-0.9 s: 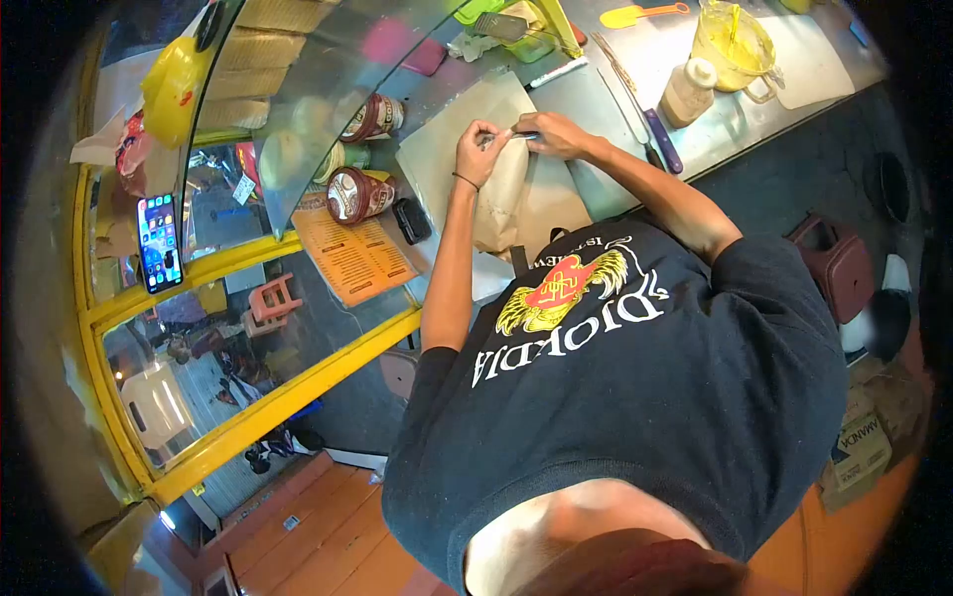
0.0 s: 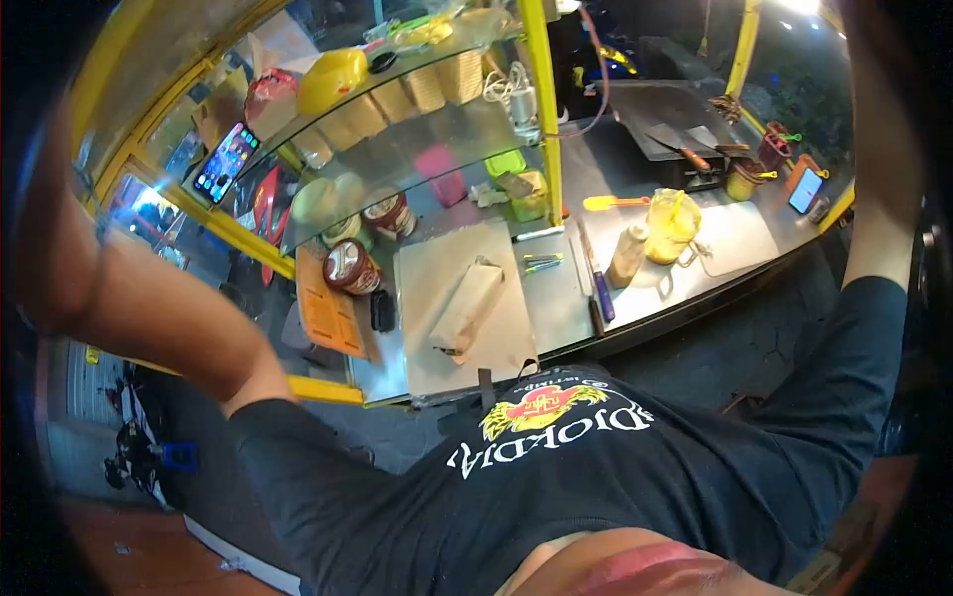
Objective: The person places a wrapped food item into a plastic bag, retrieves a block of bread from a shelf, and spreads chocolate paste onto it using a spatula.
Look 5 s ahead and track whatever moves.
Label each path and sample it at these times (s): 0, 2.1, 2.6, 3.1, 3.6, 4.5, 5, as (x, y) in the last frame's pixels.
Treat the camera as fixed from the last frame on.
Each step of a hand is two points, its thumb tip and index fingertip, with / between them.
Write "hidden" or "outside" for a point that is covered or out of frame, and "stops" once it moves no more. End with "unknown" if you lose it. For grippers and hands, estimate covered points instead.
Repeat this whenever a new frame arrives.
brown paper-wrapped food parcel: (466, 308) (466, 308) (466, 308) (466, 308) (466, 308) (471, 311) (512, 316)
white plastic carrier bag: hidden hidden (828, 241) (632, 347) (565, 398) (467, 376) (397, 286)

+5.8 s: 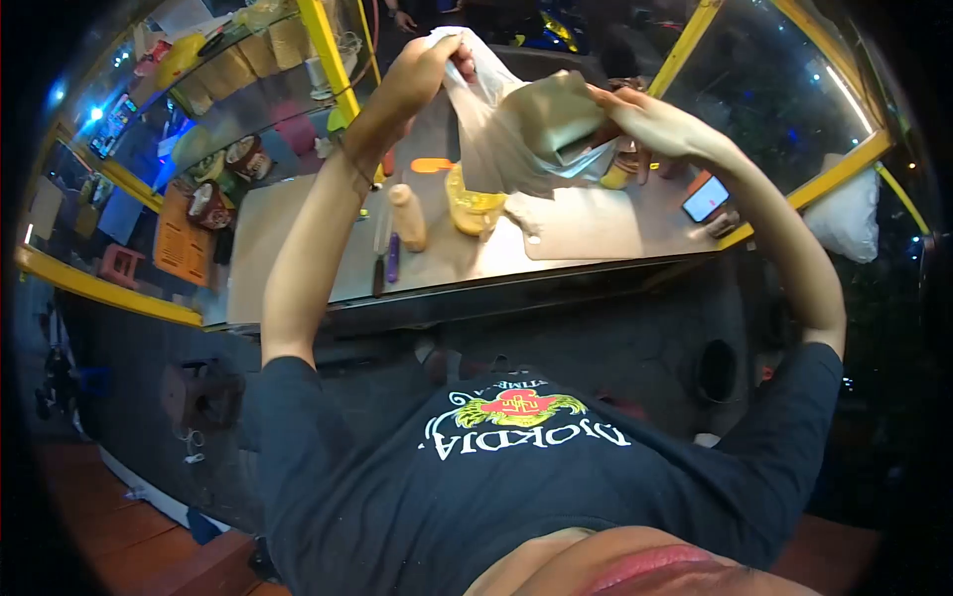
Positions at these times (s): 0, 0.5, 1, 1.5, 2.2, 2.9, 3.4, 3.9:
brown paper-wrapped food parcel: (548, 119) (614, 33) hidden hidden hidden hidden hidden hidden
white plastic carrier bag: (506, 131) (582, 68) (500, 14) (480, 14) hidden hidden hidden hidden
ridged bread loaf in clear wrap: hidden hidden hidden hidden hidden (350, 43) (331, 49) (212, 155)
left hand: (460, 35)/(467, 57) outside outside (498, 467)/(501, 470) (187, 236)/(192, 231) (341, 25)/(327, 22) (323, 37)/(308, 32) (234, 136)/(243, 129)
right hand: (588, 91)/(586, 118) (669, 26)/(647, 13) outside outside (466, 48)/(459, 43) (531, 426)/(527, 421) (578, 361)/(577, 355) (539, 371)/(537, 370)

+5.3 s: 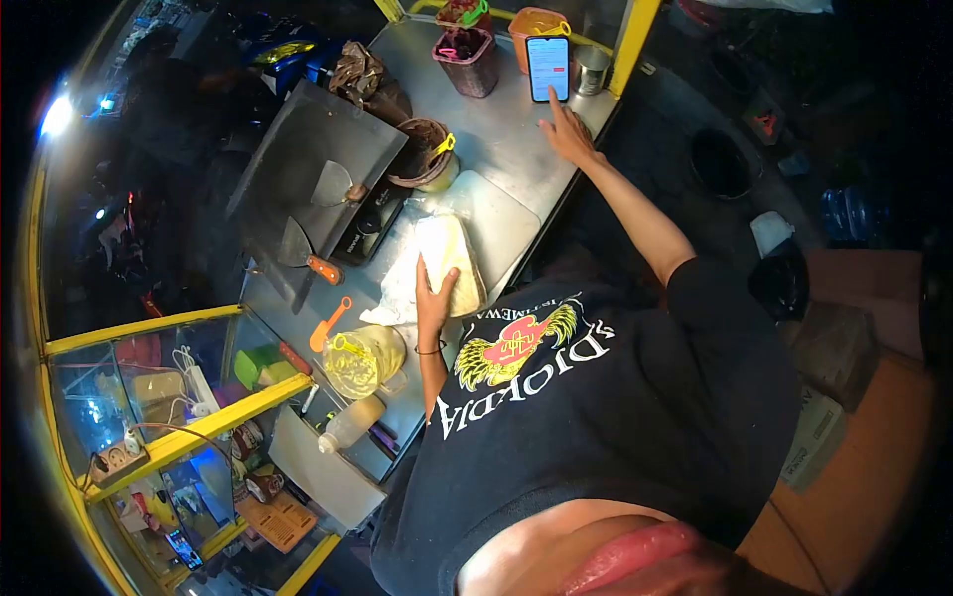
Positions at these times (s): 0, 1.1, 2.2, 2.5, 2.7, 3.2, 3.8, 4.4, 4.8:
ridged bread loaf in clear wrap: (448, 262) (447, 250) (439, 285) (315, 417) (309, 496) (144, 385) (157, 383) (163, 390) (163, 390)
ridged block of bread: (171, 412) (171, 412) (171, 412) (171, 412) (171, 412) (171, 412) (171, 412) (173, 445) (192, 421)
left hand: (455, 267)/(428, 247) (423, 267)/(443, 251) (579, 433)/(588, 429) (568, 465)/(572, 459) (541, 483)/(540, 476) (494, 493)/(494, 488) (468, 490)/(470, 486) (460, 500)/(463, 497) (455, 504)/(458, 501)
right hand: (541, 122)/(551, 86) (483, 275)/(457, 220) (435, 265)/(416, 301) (311, 458)/(286, 482) (288, 530)/(281, 539) (144, 408)/(148, 384) (142, 418)/(135, 408) (161, 469)/(151, 464) (187, 458)/(170, 435)

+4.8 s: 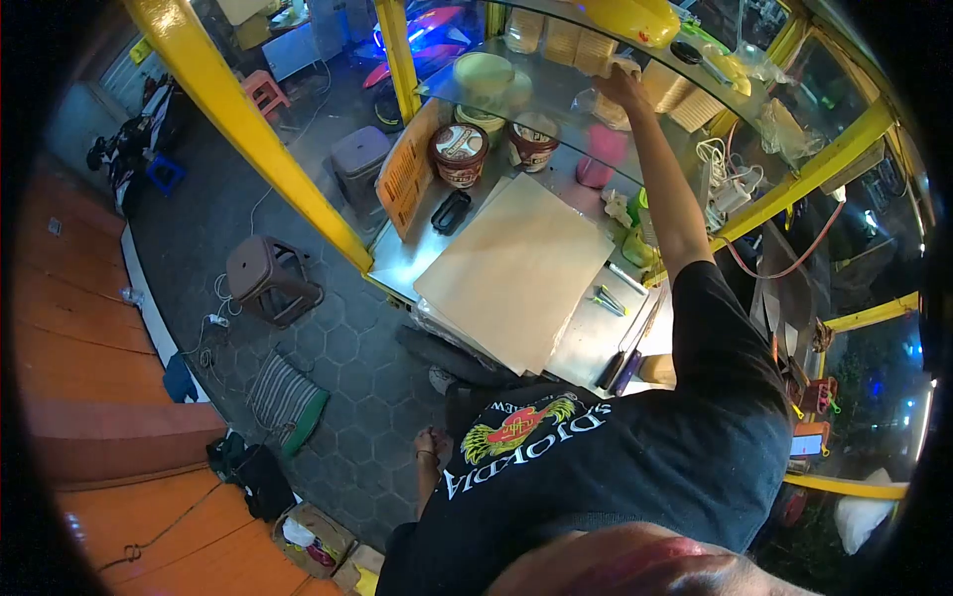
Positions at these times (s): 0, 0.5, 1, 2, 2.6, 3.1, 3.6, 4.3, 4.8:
ridged block of bread: (612, 98) (627, 135) (654, 336) (783, 437) (769, 417) (749, 419) (762, 452) (755, 445) (739, 421)
clear plastic bread wrapper: (599, 104) (644, 172) (631, 420) (811, 434) (783, 416) (758, 419) (763, 467) (758, 489) (779, 491)
left hand: (429, 422)/(433, 424) (439, 439)/(442, 438) (434, 500)/(426, 494) (602, 459)/(597, 454) (749, 413)/(740, 428) (754, 416)/(753, 431) (763, 437)/(759, 436) (763, 437)/(764, 428) (755, 412)/(756, 403)
right hand: (589, 73)/(615, 61) (696, 136)/(655, 124) (729, 377)/(680, 348) (796, 450)/(811, 438) (771, 435)/(789, 427) (774, 442)/(777, 441) (788, 470)/(787, 463) (770, 483)/(768, 457) (782, 495)/(781, 486)

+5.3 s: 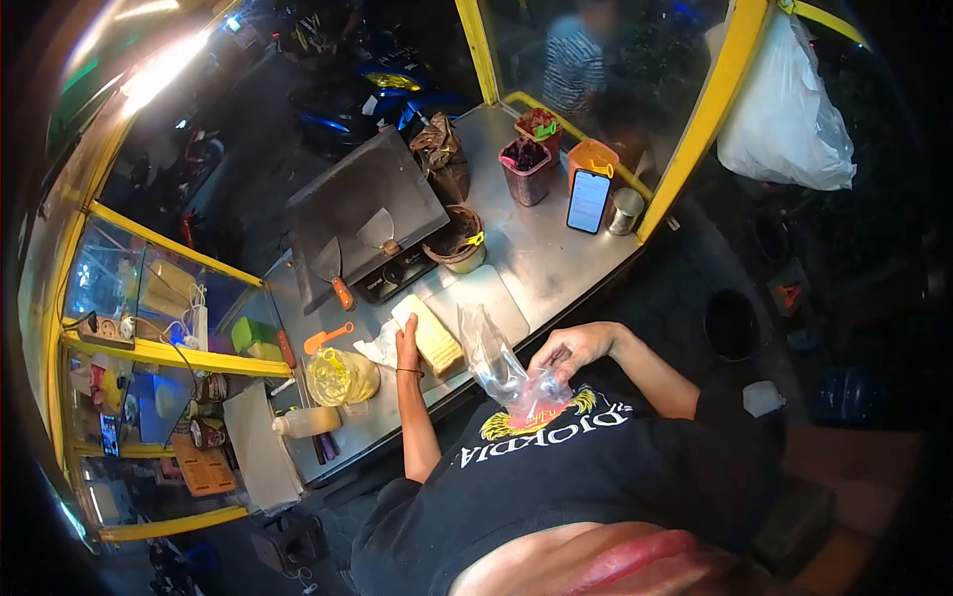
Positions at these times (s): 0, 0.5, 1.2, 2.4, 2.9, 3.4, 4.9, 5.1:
clear plastic bread wrapper: (511, 372) (487, 406) (874, 191) hidden hidden hidden hidden hidden
yellow chocolate-coated spatula: (471, 240) (471, 240) (471, 240) (471, 240) (471, 240) (460, 244) (457, 315) (428, 331)
left hand: (415, 312)/(423, 316) (422, 313)/(414, 320) (447, 331)/(415, 305) (444, 332)/(413, 308) (402, 342)/(398, 323) (456, 326)/(426, 299) (388, 344)/(402, 328) (387, 338)/(396, 319)
right hand: (557, 379)/(531, 382) (502, 431)/(479, 411) (883, 214)/(888, 185) (795, 23)/(787, 6) (550, 180)/(544, 171) (461, 249)/(473, 234) (491, 318)/(485, 325) (456, 337)/(454, 335)

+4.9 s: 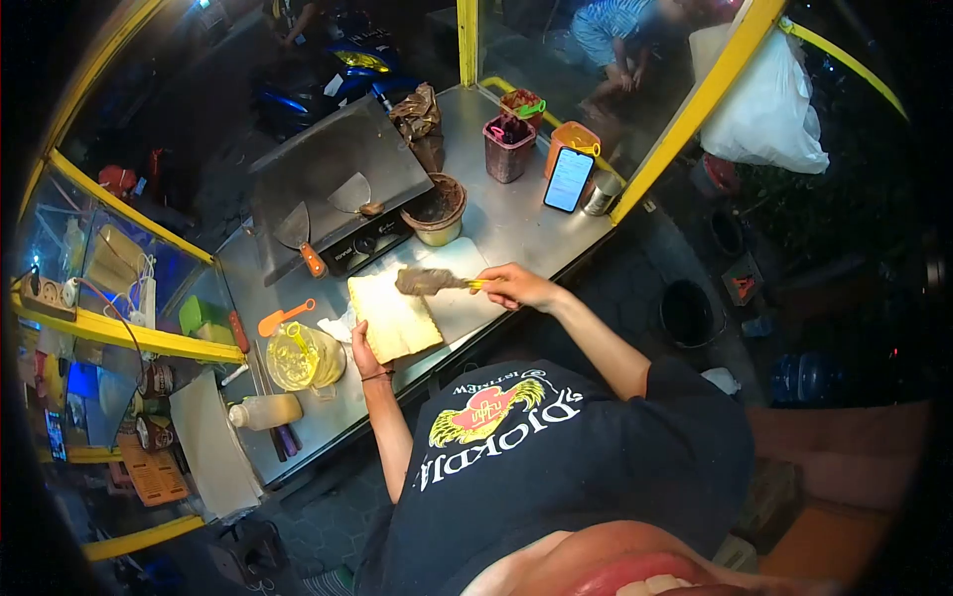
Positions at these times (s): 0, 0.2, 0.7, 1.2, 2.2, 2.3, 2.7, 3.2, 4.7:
yellow chocolate-coated spatula: (444, 282) (411, 299) (502, 194) (446, 204) (449, 282) (434, 279) (403, 317) (403, 310) (411, 315)
left hand: (360, 318)/(374, 302) (361, 310)/(370, 290) (361, 307)/(369, 290) (377, 303)/(365, 289) (361, 311)/(370, 294) (362, 311)/(370, 293) (358, 313)/(364, 294) stops
right hand: (483, 284)/(475, 292) (444, 303)/(441, 302) (524, 198)/(527, 211) (445, 193)/(451, 205) (483, 264)/(492, 281) (469, 272)/(473, 289) (439, 324)/(432, 318) (432, 298)/(427, 301) (442, 296)/(435, 298)

